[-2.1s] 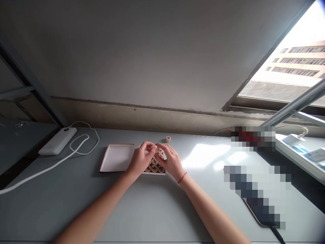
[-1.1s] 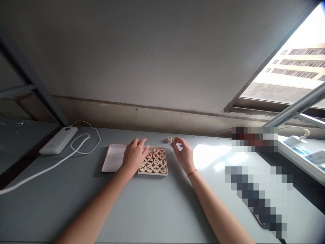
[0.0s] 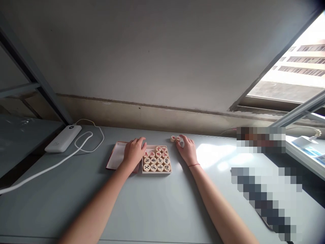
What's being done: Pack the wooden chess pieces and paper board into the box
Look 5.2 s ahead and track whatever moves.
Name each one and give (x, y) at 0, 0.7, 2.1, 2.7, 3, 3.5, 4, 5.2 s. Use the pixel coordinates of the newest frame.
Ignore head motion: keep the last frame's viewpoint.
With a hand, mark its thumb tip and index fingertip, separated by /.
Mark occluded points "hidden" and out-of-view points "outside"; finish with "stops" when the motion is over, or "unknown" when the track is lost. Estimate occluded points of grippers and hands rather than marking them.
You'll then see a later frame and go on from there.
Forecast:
wooden chess piece with red character: hidden (163, 151) (185, 142) (185, 142) (184, 142) hidden hidden hidden
wooden chess piece with red character: (159, 149) (160, 148) (161, 146) (185, 140) stops
wooden chess piece with red character: hidden hidden hidden hidden hidden hidden (165, 148) (189, 142)
left hand: (145, 144)/(146, 142) (160, 148)/(158, 150) (161, 150)/(162, 145) (156, 149)/(159, 146) (154, 148)/(157, 146) (157, 148)/(155, 152) (165, 146)/(163, 148) (160, 151)/(161, 148)
right hand: (179, 141)/(178, 137) (168, 145)/(165, 145) (164, 147)/(163, 145) (185, 143)/(183, 140) (183, 142)/(183, 139) (167, 145)/(163, 147) (171, 146)/(167, 144) (160, 151)/(159, 148)

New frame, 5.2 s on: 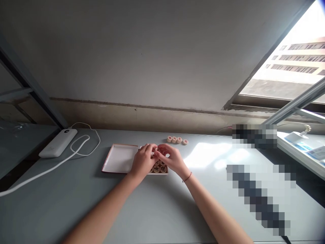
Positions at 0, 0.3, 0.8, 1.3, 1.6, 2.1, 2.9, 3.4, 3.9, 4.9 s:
wooden chess piece with red character: (156, 149) (187, 137) (186, 141) stops
wooden chess piece with red character: hidden hidden hidden hidden hidden hidden (145, 146) (162, 156) (171, 147) hidden
wooden chess piece with red character: hidden hidden hidden hidden hidden (143, 155) (146, 143) (153, 152) (171, 144) (172, 145)
left hand: (156, 153)/(158, 149) (156, 151)/(157, 146) (153, 149)/(155, 146) (150, 147)/(153, 146) (144, 149)/(144, 152) (144, 154)/(144, 157) (149, 145)/(147, 142) (153, 153)/(158, 148) (143, 152)/(144, 157) (149, 155)/(149, 157)
right hand: (156, 152)/(156, 150) (184, 140)/(183, 136) (186, 144)/(185, 141) (184, 140)/(184, 138) (162, 147)/(163, 155) (161, 148)/(165, 158) (167, 145)/(166, 143) (156, 152)/(155, 148) (171, 147)/(169, 146) (171, 145)/(170, 143)

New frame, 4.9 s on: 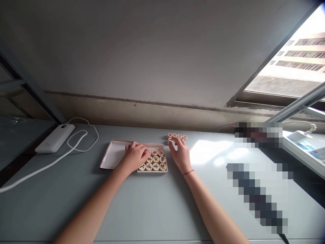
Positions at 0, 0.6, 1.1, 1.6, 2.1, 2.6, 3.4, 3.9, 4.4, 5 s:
wooden chess piece with red character: hidden (159, 148) (176, 144) (175, 144) hidden hidden hidden hidden hidden hidden
wooden chess piece with red character: (148, 152) (154, 146) (151, 143) (174, 141) stops
wooden chess piece with red character: hidden hidden hidden hidden hidden hidden hidden (160, 148) (173, 141) (183, 145)
wooden chess piece with red character: (155, 152) hidden hidden hidden hidden hidden (155, 152) (155, 147) (152, 143) (159, 148)
left hand: (148, 152)/(148, 154) (153, 146)/(153, 146) (153, 148)/(153, 141) (156, 153)/(160, 145) (154, 153)/(159, 151) (155, 152)/(159, 151) (152, 153)/(153, 155) (155, 149)/(154, 149) (153, 146)/(152, 143) (158, 154)/(160, 148)
right hand: (171, 142)/(169, 140) (160, 150)/(158, 144) (172, 144)/(175, 142) (172, 144)/(172, 143) (177, 146)/(175, 143) (173, 144)/(175, 137) (162, 145)/(164, 154) (162, 148)/(161, 144) (171, 144)/(171, 141) (160, 150)/(160, 148)

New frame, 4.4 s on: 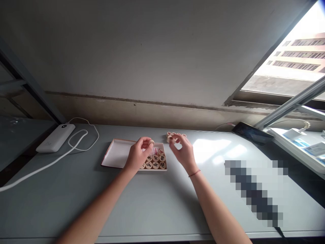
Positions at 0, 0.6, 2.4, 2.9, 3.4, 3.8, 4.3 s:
wooden chess piece with red character: (173, 140) (182, 144) (182, 144) (182, 144) hidden hidden hidden
wooden chess piece with red character: (152, 142) (158, 147) (184, 141) stops
left hand: (153, 144)/(152, 142) (157, 152)/(159, 146) unknown
right hand: (171, 142)/(170, 140) (159, 148)/(160, 146) unknown

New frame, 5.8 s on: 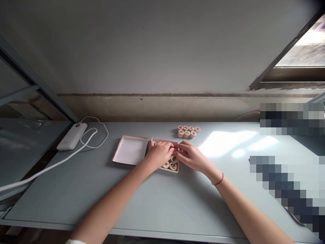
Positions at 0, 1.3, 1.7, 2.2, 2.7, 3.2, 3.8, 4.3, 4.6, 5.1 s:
wooden chess piece with red character: (174, 148) (199, 137) (199, 137) (199, 137) hidden hidden hidden hidden hidden hidden
wooden chess piece with red character: hidden (169, 147) (172, 144) (201, 134) (199, 133) stops
wooden chess piece with black character: hidden hidden hidden (151, 154) (151, 154) (151, 154) (150, 153) (155, 146) (157, 146) (177, 142)
left hand: (171, 148)/(173, 150) (163, 142)/(161, 146) (169, 146)/(170, 147) (149, 136)/(151, 134) (147, 138)/(148, 142) (150, 141)/(151, 144) (154, 150)/(154, 153) (159, 146)/(159, 145) (160, 150)/(160, 143) (162, 153)/(165, 143)
right hand: (175, 151)/(172, 150) (182, 140)/(180, 143) (176, 147)/(172, 144) (199, 135)/(200, 135) (198, 136)/(198, 132) (171, 144)/(171, 154) (171, 143)/(171, 150) (172, 147)/(171, 142) (179, 143)/(181, 142) (176, 145)/(175, 142)

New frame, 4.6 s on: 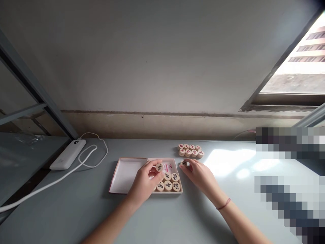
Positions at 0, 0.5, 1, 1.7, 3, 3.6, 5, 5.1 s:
wooden chess piece with black character: (159, 167) (180, 163) (184, 160) (184, 157) stops
wooden chess piece with black character: (160, 176) (160, 176) (160, 176) hidden (167, 170) (193, 162) (192, 159) (192, 159)
left hand: (163, 172)/(162, 163) (165, 176)/(167, 164) (155, 168)/(161, 167) (155, 173)/(156, 178) (166, 174)/(166, 166) (168, 175)/(171, 172) (167, 175)/(173, 172) (168, 172)/(172, 168)
right hand: (182, 163)/(183, 163) (180, 166)/(178, 162) (185, 164)/(184, 162) (177, 166)/(177, 170) (179, 166)/(180, 166) (195, 165)/(194, 160) (175, 176)/(172, 172) (175, 178)/(172, 169)

